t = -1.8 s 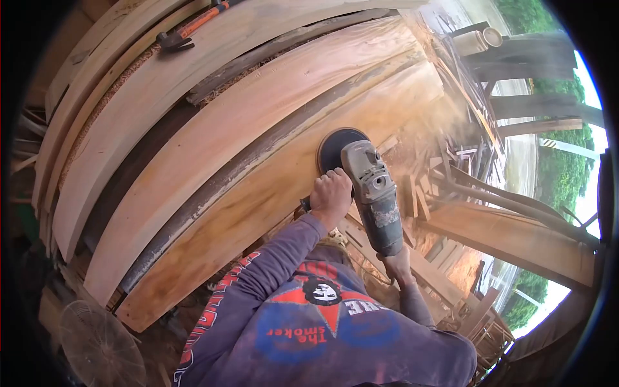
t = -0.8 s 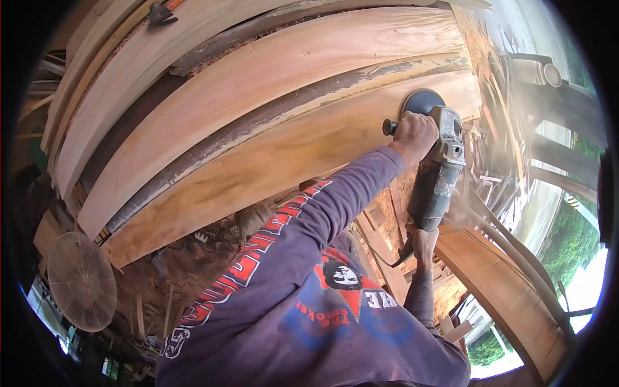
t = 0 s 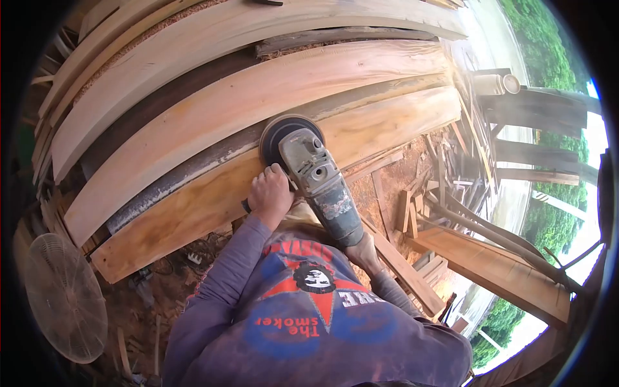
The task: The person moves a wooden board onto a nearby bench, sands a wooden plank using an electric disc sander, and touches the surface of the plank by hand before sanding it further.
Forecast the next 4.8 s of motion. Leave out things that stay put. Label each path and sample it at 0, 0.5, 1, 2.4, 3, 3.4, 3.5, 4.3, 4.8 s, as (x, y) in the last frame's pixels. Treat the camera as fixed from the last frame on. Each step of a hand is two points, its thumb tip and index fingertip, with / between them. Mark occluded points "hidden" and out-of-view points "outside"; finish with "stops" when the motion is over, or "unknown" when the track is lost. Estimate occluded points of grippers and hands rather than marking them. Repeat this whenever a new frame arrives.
grey and blue electric disc sander: (320, 181) (359, 171) (402, 150) (417, 145) (249, 216) (194, 247) (186, 250) (290, 201) (330, 175)
left hand: (287, 182)/(278, 173) (329, 176)/(318, 163) (379, 155)/(370, 142) (393, 133)/(391, 131) (214, 227)/(208, 223) (180, 265)/(166, 263) (177, 266)/(164, 265) (257, 225)/(246, 216) (295, 187)/(286, 182)
right hand: (341, 239)/(344, 231) (373, 230)/(375, 224) (413, 205)/(414, 200) (411, 206)/(413, 206) (288, 266)/(295, 256) (245, 279)/(253, 261) (237, 280)/(244, 258) (304, 234)/(314, 221) (347, 231)/(356, 224)

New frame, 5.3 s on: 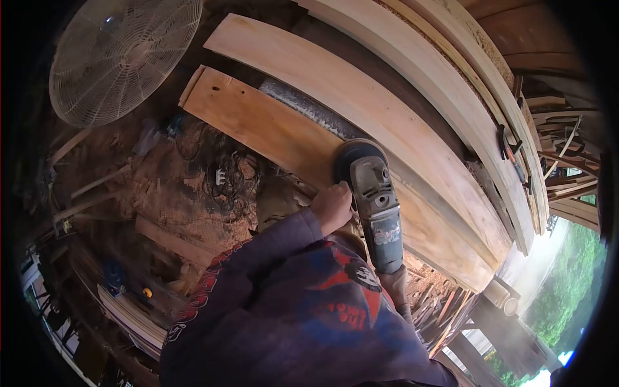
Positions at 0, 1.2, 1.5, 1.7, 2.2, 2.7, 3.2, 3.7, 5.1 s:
grey and blue electric disc sander: (376, 205) (233, 124) (281, 149) (317, 172) (376, 221) (292, 170) (206, 114) (229, 127) (371, 225)
left hand: (346, 209)/(341, 194) (207, 130)/(199, 122) (250, 157)/(239, 143) (284, 178)/(274, 164) (345, 213)/(343, 200) (253, 168)/(250, 155) (181, 119)/(181, 101) (198, 129)/(199, 111) (348, 205)/(351, 191)
right hand: (377, 268)/(383, 268) (277, 176)/(291, 166) (319, 216)/(331, 201) (345, 241)/(354, 229) (359, 280)/(364, 282) (298, 238)/(311, 234) (223, 171)/(242, 162) (237, 190)/(257, 184) (338, 277)/(344, 275)

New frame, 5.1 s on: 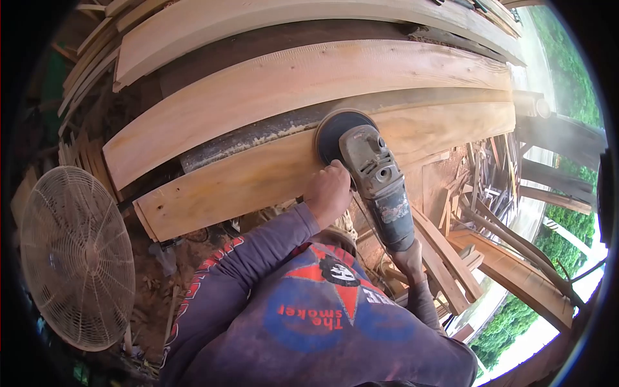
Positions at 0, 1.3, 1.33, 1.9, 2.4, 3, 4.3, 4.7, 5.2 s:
grey and blue electric disc sander: (378, 181) (224, 232) (220, 234) (191, 247) (267, 238) (349, 215) (392, 203) (300, 229) (209, 243)
left hand: (343, 190)/(334, 176) (204, 256)/(193, 248) (201, 256)/(189, 250) (183, 268)/(173, 260) (243, 261)/(226, 246) (320, 234)/(305, 216) (369, 190)/(366, 177) (260, 231)/(252, 219) (191, 266)/(178, 259)
right hand: (390, 243)/(393, 235) (249, 256)/(255, 235) (246, 256)/(251, 234) (244, 272)/(255, 245) (318, 280)/(327, 264) (379, 266)/(384, 254) (374, 266)/(377, 259) (312, 284)/(316, 276) (255, 286)/(267, 267)

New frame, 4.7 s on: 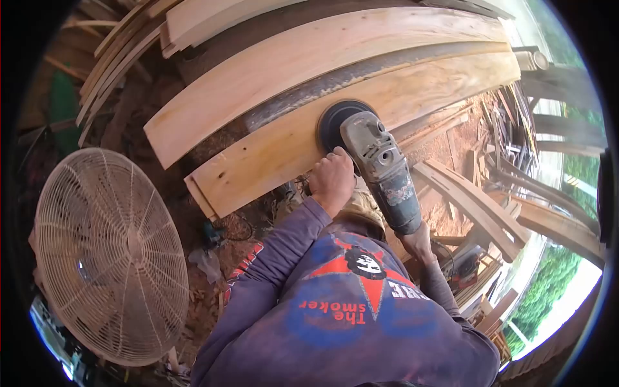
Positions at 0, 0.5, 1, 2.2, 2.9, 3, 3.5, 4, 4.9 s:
grey and blue electric disc sander: (381, 166) (287, 200) (281, 213) (288, 209) (345, 201) (357, 198) (408, 177) (459, 151) (428, 152)
left hand: (344, 172)/(336, 160) (266, 232)/(250, 226) (263, 240)/(246, 233) (269, 241)/(252, 235) (311, 228)/(299, 217) (321, 222)/(311, 211) (376, 183)/(369, 173) (438, 143)/(434, 132) (404, 145)/(397, 131)
right hand: (397, 227)/(398, 219) (344, 237)/(352, 215) (343, 246)/(349, 220) (338, 245)/(347, 223) (389, 245)/(392, 232) (396, 247)/(400, 234) (424, 235)/(427, 227) (456, 209)/(457, 205) (423, 216)/(426, 209)

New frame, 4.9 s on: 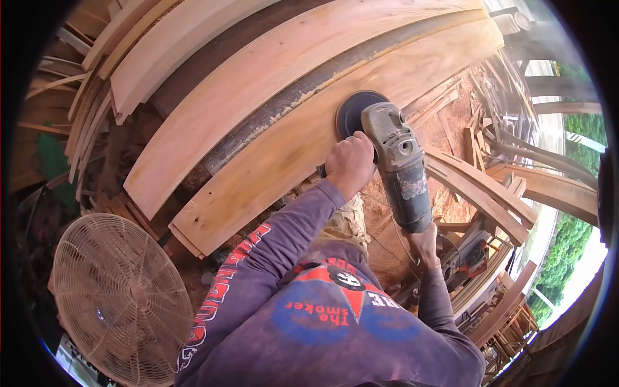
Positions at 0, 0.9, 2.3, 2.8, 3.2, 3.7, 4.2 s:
grey and blue electric disc sander: (399, 160) (296, 218) (382, 175) (452, 122) (482, 96) (460, 107) (389, 154)
left hand: (367, 160)/(355, 146) (266, 241)/(252, 233) (351, 186)/(335, 173) (432, 117)/(424, 104) (468, 85)/(460, 75) (435, 89)/(428, 81) (356, 146)/(346, 137)
right hand: (404, 228)/(407, 219) (343, 263)/(347, 250) (409, 235)/(413, 223) (463, 182)/(464, 176) (488, 148)/(487, 145) (467, 167)/(464, 166) (406, 227)/(407, 220)

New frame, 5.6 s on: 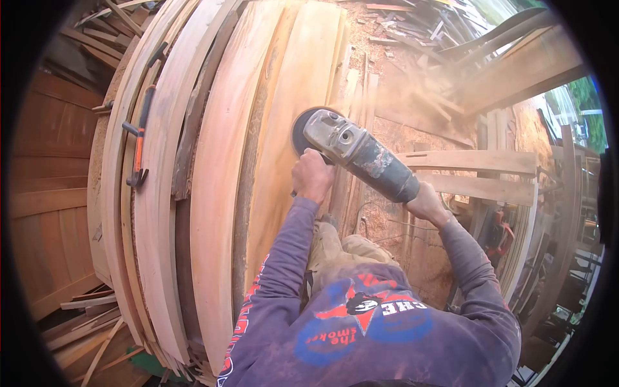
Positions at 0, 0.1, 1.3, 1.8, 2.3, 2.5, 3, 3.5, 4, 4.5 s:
grey and blue electric disc sander: (356, 150) (359, 136) (361, 12) (358, 27) (338, 131) (342, 136) (367, 87) (333, 140) (362, 64) (362, 11)
left hand: (327, 164)/(314, 161) (333, 146)/(318, 145) (339, 14)/(332, 15) (332, 34)/(323, 34) (313, 147)/(305, 151) (319, 154)/(309, 158) (348, 107)/(335, 106) (326, 170)/(312, 174) (335, 80)/(332, 80) (343, 18)/(337, 17)
right hand: (405, 196)/(404, 187) (408, 183)/(407, 175) (400, 49)/(402, 48) (404, 65)/(405, 64) (407, 154)/(406, 148) (410, 153)/(410, 147) (421, 119)/(419, 115) (395, 140)/(387, 125) (415, 96)/(416, 90) (409, 41)/(413, 42)

